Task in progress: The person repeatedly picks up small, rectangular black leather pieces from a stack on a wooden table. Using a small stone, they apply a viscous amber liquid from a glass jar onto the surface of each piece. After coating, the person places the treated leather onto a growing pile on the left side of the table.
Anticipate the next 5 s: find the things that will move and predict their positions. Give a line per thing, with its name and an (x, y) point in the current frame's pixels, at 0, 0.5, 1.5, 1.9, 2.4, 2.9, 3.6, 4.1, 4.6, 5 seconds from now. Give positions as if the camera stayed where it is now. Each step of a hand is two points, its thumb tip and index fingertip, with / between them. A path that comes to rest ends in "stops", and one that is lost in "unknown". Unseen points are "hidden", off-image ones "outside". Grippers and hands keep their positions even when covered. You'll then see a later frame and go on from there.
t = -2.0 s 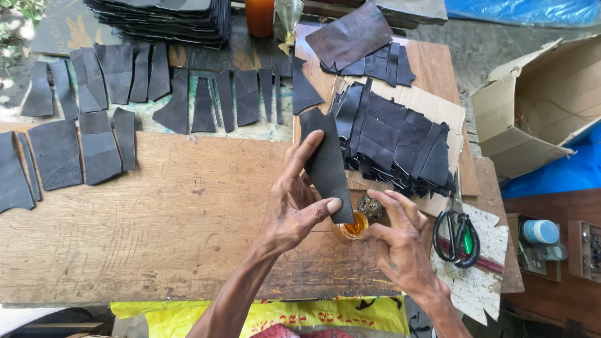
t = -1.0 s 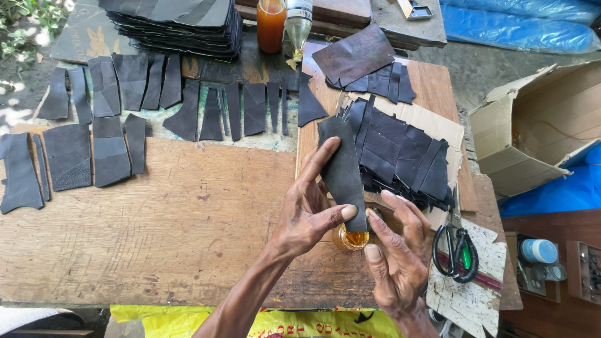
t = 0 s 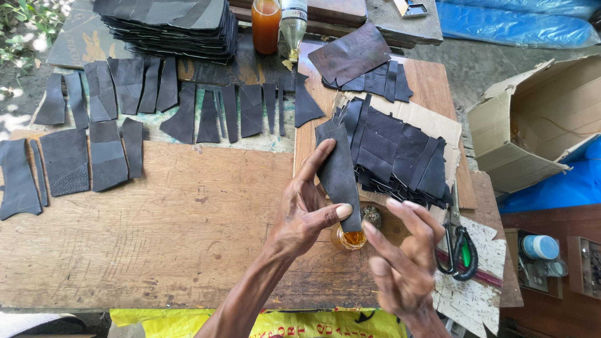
wide tapered black leather piece: (338, 174) (339, 176) (317, 225) (288, 262) (158, 146) (148, 155) (157, 148) stops
left hand: (352, 211)/(331, 141) (352, 215)/(333, 144) (319, 222)/(317, 190) (246, 269)/(240, 257) (171, 170)/(166, 167) (156, 178)/(151, 176) (157, 198)/(160, 206) (344, 251)/(318, 196) (358, 246)/(348, 207) (359, 256)/(345, 213)
right hand: (375, 259)/(366, 232) (377, 254)/(362, 215) (346, 247)/(365, 192) (319, 249)/(340, 189) (368, 210)/(357, 208) (380, 209)/(358, 216) (386, 262)/(399, 233) (371, 236)/(394, 204) (366, 219)/(381, 189) (362, 225)/(377, 195)

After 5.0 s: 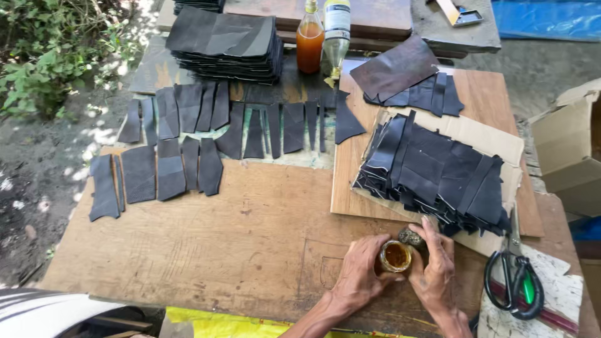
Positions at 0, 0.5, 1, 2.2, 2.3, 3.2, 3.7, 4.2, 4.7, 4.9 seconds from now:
long curved black leather piece: (388, 143) (388, 143) (392, 150) (375, 129) (364, 134) (353, 222) (367, 227) (371, 226) (372, 233) (385, 240)
left hand: (403, 282)/(389, 235) (378, 148)/(374, 146) (397, 138)/(388, 138) (374, 123)/(374, 116) (359, 128)/(356, 112) (354, 226)/(362, 202) (370, 251)/(375, 205) (375, 259)/(379, 201) (374, 265)/(383, 205) (383, 274)/(394, 211)
right hand: (409, 249)/(426, 218) (453, 213)/(477, 184) (418, 177)/(436, 138) (433, 205)/(427, 184) (430, 253)/(406, 241) (435, 278)/(410, 265) (425, 277)/(400, 260) (417, 281)/(398, 258) (402, 264)/(411, 239) (409, 244)/(426, 201)

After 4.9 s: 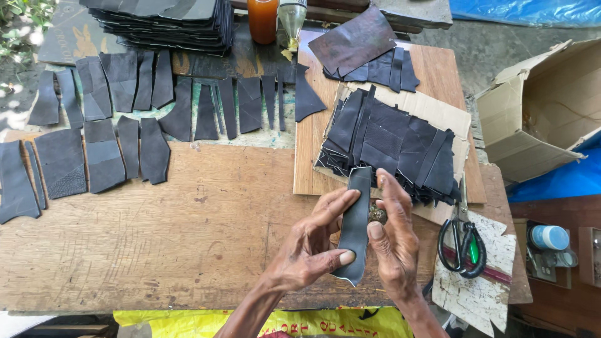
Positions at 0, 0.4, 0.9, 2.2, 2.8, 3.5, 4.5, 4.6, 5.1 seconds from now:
long curved black leather piece: (354, 225) (355, 225) (354, 222) (355, 218) (355, 213) (356, 213) (362, 222) (361, 219) (341, 199)
left hand: (354, 260)/(357, 193) (354, 261)/(358, 191) (353, 259)/(356, 190) (352, 252)/(355, 185) (353, 249)/(352, 179) (356, 251)/(355, 179) (359, 259)/(365, 189) (359, 256)/(363, 187) (342, 230)/(336, 168)
right hand: (375, 226)/(387, 181) (379, 229)/(376, 191) (375, 233)/(373, 204) (373, 242)/(370, 214) (385, 252)/(376, 224) (396, 248)/(378, 208) (398, 214)/(389, 169) (393, 222)/(386, 176) (384, 239)/(375, 228)

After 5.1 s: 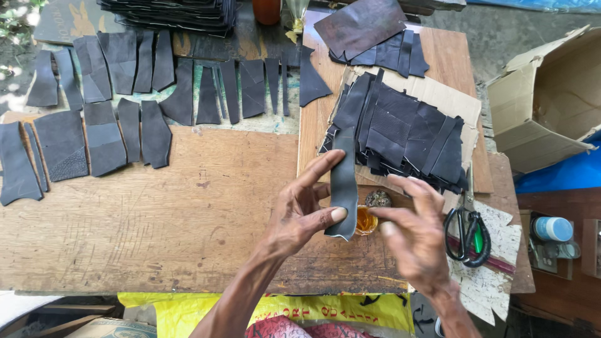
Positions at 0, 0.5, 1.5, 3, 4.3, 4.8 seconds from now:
long curved black leather piece: (343, 188) (340, 194) (354, 200) (344, 177) (336, 173) (347, 173)
left hand: (344, 219)/(339, 156) (342, 234)/(338, 165) (355, 242)/(357, 170) (356, 221)/(338, 149) (346, 225)/(336, 161) (357, 225)/(350, 161)
right hand: (386, 229)/(377, 218) (384, 246)/(361, 235) (377, 220)/(373, 188) (371, 245)/(365, 202) (377, 241)/(359, 234) (369, 227)/(367, 187)

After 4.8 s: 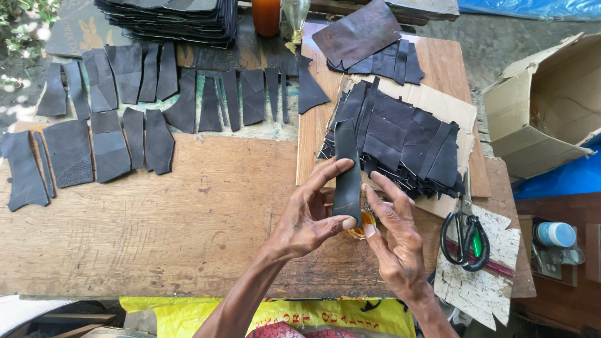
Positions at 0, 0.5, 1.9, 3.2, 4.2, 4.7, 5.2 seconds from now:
long curved black leather piece: (347, 175) (344, 175) (337, 169) (348, 175) (347, 175) (360, 184) (360, 235)
left hand: (356, 227)/(350, 163) (354, 230)/(350, 165) (348, 213)/(337, 157) (354, 224)/(349, 162) (351, 222)/(345, 160) (357, 232)/(355, 169) (325, 277)/(359, 223)
right hand: (370, 228)/(367, 189) (374, 222)/(360, 198) (359, 255)/(355, 207) (378, 227)/(363, 199) (375, 229)/(359, 228) (387, 221)/(369, 211) (396, 198)/(383, 186)

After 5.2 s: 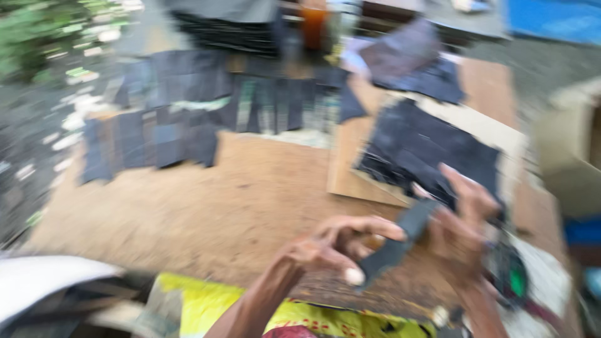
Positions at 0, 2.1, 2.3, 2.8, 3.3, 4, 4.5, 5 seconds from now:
long curved black leather piece: (396, 244) hidden (94, 232) stops
thin black leather strip: (411, 129) (411, 129) (411, 129) (398, 134) (408, 122) (380, 116) (344, 211) (357, 214)
left hand: (356, 281)/(395, 234) (161, 189)/(156, 180) (351, 157)/(353, 147) (421, 96)/(412, 90) (430, 82)/(426, 80) (376, 93)/(373, 56) (345, 214)/(350, 186) (358, 223)/(358, 186)
right hand: (436, 215)/(424, 201) (505, 213)/(516, 189) (457, 168)/(480, 136) (419, 161)/(457, 114) (419, 163)/(452, 118) (429, 221)/(408, 210) (416, 249)/(393, 239) (420, 251)/(396, 237)

